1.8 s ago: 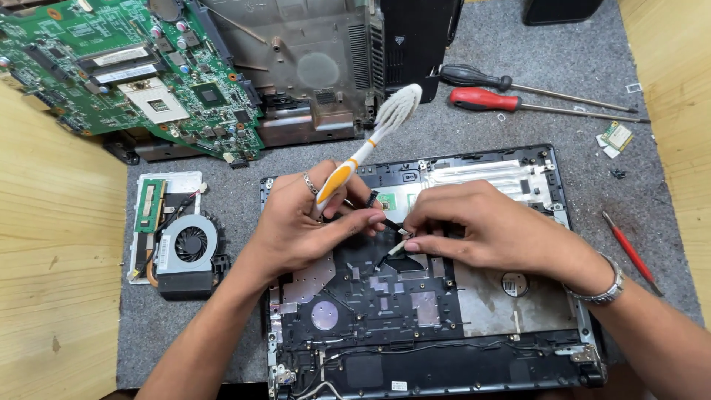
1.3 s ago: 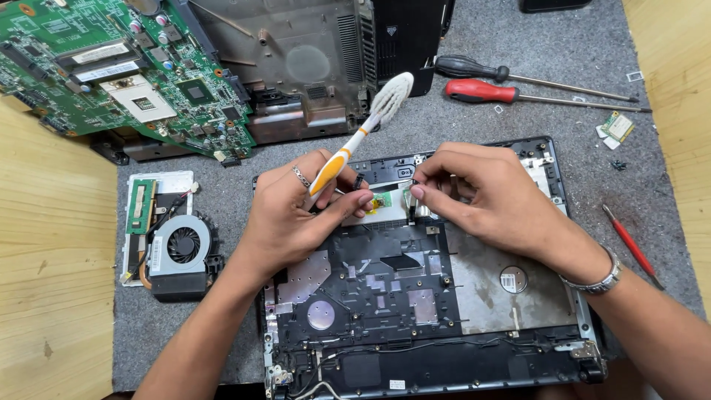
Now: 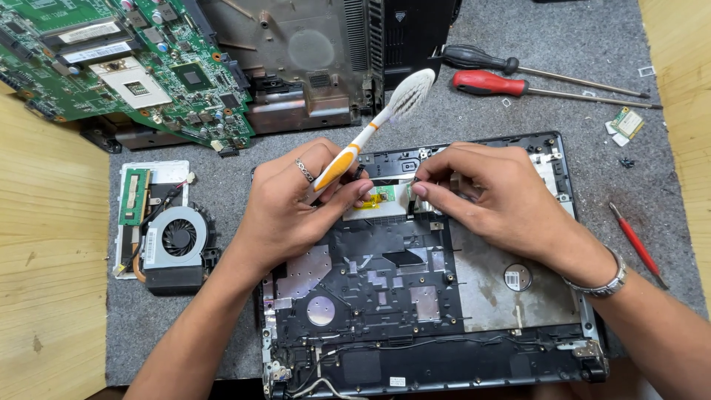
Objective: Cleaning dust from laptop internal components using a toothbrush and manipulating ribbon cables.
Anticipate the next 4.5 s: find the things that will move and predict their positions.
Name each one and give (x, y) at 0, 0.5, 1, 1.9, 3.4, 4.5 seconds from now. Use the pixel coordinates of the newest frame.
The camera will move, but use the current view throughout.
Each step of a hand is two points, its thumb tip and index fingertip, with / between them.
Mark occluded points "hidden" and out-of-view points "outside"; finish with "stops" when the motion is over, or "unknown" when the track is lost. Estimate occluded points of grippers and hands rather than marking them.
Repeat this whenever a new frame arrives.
white and orange toothbrush: (366, 134) (368, 137) (370, 140) (374, 143) (404, 178) (404, 172)
left hand: (368, 182)/(326, 198) (368, 184)/(337, 194) (368, 185)/(343, 190) (367, 185)/(351, 183) (385, 215)/(341, 221) (393, 218)/(347, 226)

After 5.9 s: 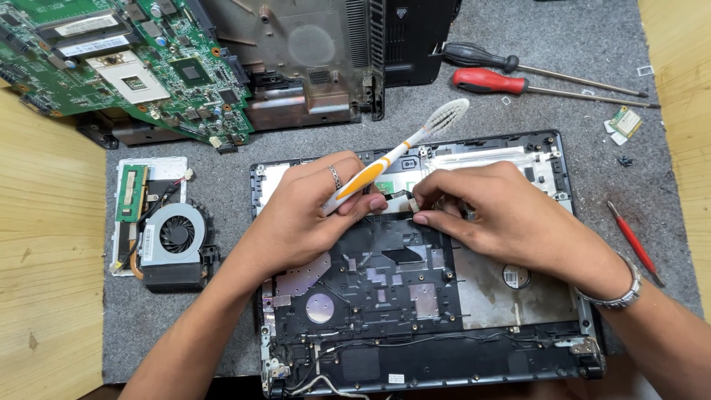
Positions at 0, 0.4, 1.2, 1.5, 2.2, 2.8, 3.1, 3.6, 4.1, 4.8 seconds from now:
white and orange toothbrush: (393, 156) (395, 157) (398, 160) (398, 160) (399, 161) (400, 163) (402, 178) (407, 186) (389, 183) (416, 223)
thin ribbon cable: (409, 197) (406, 192) (406, 191) (407, 191) (407, 190) (406, 190) (406, 228) (404, 230) (403, 223) (410, 251)
left hand: (383, 199)/(344, 210) (383, 198)/(347, 208) (383, 200)/(349, 210) (383, 200)/(349, 210) (384, 201)/(353, 207) (383, 200)/(353, 208) (384, 216)/(350, 217) (391, 232)/(365, 226) (381, 234)/(359, 225) (388, 266)/(364, 251)
right hand: (417, 222)/(420, 207) (413, 215)/(417, 204) (408, 216)/(416, 207) (408, 215)/(417, 207) (407, 211)/(416, 202) (409, 213)/(416, 204) (409, 254)/(418, 241) (408, 244)/(402, 233) (410, 242)/(409, 234) (426, 257)/(452, 259)

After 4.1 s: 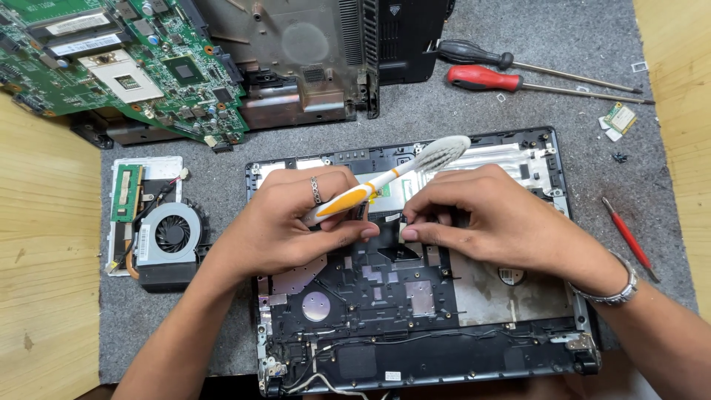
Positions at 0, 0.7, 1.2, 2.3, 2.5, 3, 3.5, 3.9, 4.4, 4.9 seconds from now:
white and orange toothbrush: (383, 180) (411, 220) (390, 203) (342, 126) (354, 134) (380, 157) (373, 161) (363, 198) (394, 236) (377, 202)
thin ribbon cable: (398, 220) (406, 249) (398, 260) (391, 206) (386, 210) (387, 241) (389, 241) (385, 250) (386, 278) (379, 261)
left hand: (375, 232)/(353, 223) (383, 263)/(359, 249) (383, 269)/(364, 255) (376, 192)/(321, 211) (369, 205)/(327, 215) (373, 222)/(337, 223) (373, 227)/(358, 221) (361, 266)/(361, 256) (365, 284)/(361, 278) (361, 255)/(357, 251)
right hand: (406, 239)/(405, 231) (421, 254)/(448, 256) (411, 253)/(415, 255) (405, 238)/(398, 224) (413, 226)/(411, 223) (421, 245)/(419, 243) (419, 247)/(416, 239) (412, 249)/(415, 242) (420, 248)/(424, 235) (411, 275)/(421, 245)

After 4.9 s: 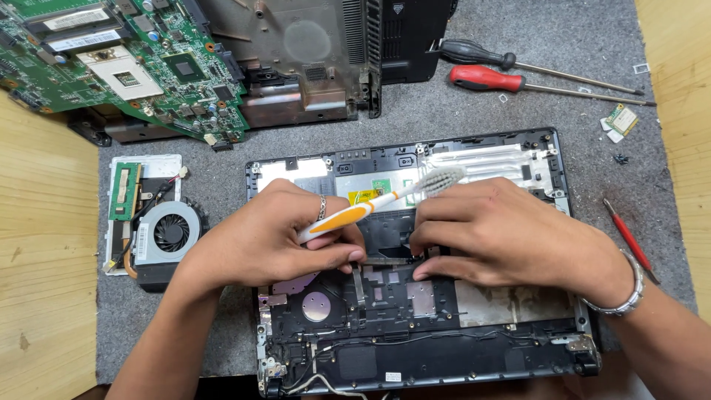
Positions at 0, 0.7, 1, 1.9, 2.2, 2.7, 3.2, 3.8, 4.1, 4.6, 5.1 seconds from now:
white and orange toothbrush: (379, 203) (385, 210) (387, 211) (404, 237) (403, 238) (402, 236) stops
thin ribbon cable: (380, 262) (382, 264) (380, 264) (402, 288) (398, 291) (395, 286) (392, 281) (386, 278) (386, 277) (386, 281) (388, 276)
left hand: (362, 256)/(358, 252) (364, 261)/(359, 261) (365, 259)/(338, 258) (373, 284)/(345, 263) (374, 278)/(340, 263) (368, 271)/(339, 258) (368, 266)/(335, 256) (364, 261)/(336, 255) stops
right hand: (412, 276)/(422, 246) (404, 269)/(411, 244) (409, 264)/(413, 252) (419, 282)/(422, 242) (421, 287)/(414, 239) (419, 249)/(432, 238) (404, 244)/(415, 234) (401, 243)/(406, 231) (403, 250)/(402, 231) (395, 257)/(404, 231) (396, 251)/(413, 227)

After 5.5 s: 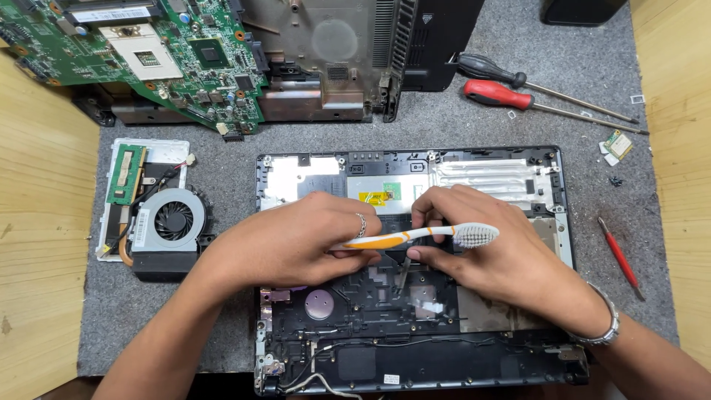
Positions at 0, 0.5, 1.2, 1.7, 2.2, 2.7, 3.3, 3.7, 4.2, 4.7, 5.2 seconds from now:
white and orange toothbrush: (417, 234) (416, 231) (416, 232) (415, 232) (415, 231) (413, 226) (407, 216) (412, 220) (426, 219) stops
thin ribbon cable: (402, 278) (412, 278) (419, 278) (417, 274) (417, 273) (413, 263) (417, 262) (424, 263) (418, 260) (422, 261) (426, 261)
left hand: (369, 259)/(351, 255) (374, 257)/(352, 254) (373, 258)/(354, 254) (372, 257)/(359, 253) (374, 256)/(354, 253) (363, 251)/(350, 248) (378, 251)/(340, 246) (369, 250)/(378, 244) (386, 245)/(382, 244) (378, 248)/(387, 242) (387, 240)/(380, 241)
right hand: (410, 253)/(419, 230) (416, 250)/(427, 232) (413, 256)/(421, 234) (415, 250)/(425, 233) (417, 249)/(428, 236) (419, 238)/(427, 230) (415, 241)/(430, 227) (419, 248)/(424, 223) (419, 241)/(433, 227) (421, 245)/(434, 229) (425, 246)/(434, 233)

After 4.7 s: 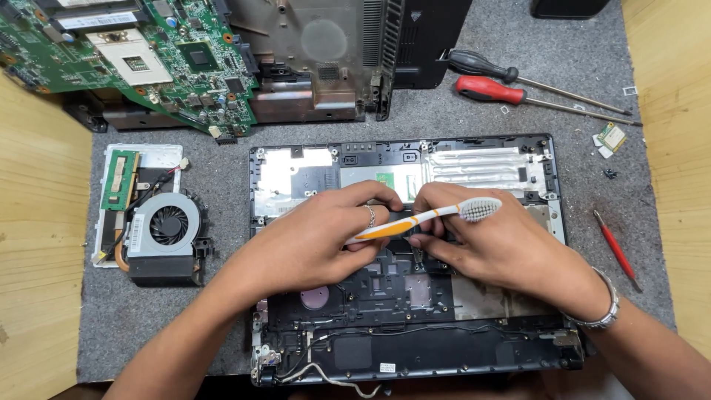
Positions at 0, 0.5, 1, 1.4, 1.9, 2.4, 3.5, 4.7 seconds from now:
white and orange toothbrush: (422, 217) (422, 217) (424, 217) (423, 219) (421, 218) (420, 216) (417, 185) (377, 142)
thin ribbon cable: (418, 259) (422, 258) (421, 258) (422, 264) (428, 263) (433, 293) (412, 224) (415, 222)
left hand: (374, 247)/(382, 241) (382, 239)/(374, 240) (373, 245)/(379, 242) (369, 248)/(371, 242) (366, 246)/(375, 239) (367, 244)/(367, 239) (396, 227)/(371, 228) (347, 191)/(326, 188)
right hand: (417, 242)/(430, 226) (421, 244)/(429, 230) (421, 244)/(419, 225) (428, 258)/(424, 248) (439, 262)/(424, 255) (441, 284)/(429, 292) (407, 245)/(414, 238) (420, 211)/(430, 222)

